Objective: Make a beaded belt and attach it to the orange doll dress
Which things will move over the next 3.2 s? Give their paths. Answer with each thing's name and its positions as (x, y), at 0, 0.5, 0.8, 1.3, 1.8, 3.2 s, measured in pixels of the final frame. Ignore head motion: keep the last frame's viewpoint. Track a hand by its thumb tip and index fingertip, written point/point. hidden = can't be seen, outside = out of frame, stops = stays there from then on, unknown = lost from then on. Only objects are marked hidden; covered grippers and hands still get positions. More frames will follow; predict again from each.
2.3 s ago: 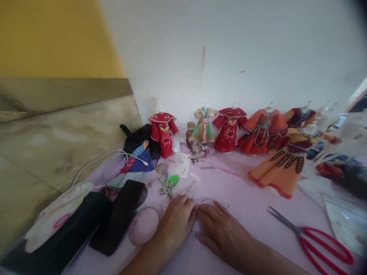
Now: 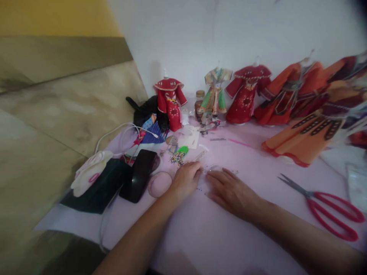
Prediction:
right hand: (211, 192)/(205, 180) (211, 193)/(206, 179) (212, 193)/(206, 180) (214, 207)/(216, 213) (210, 189)/(204, 182) (203, 177)/(202, 176)

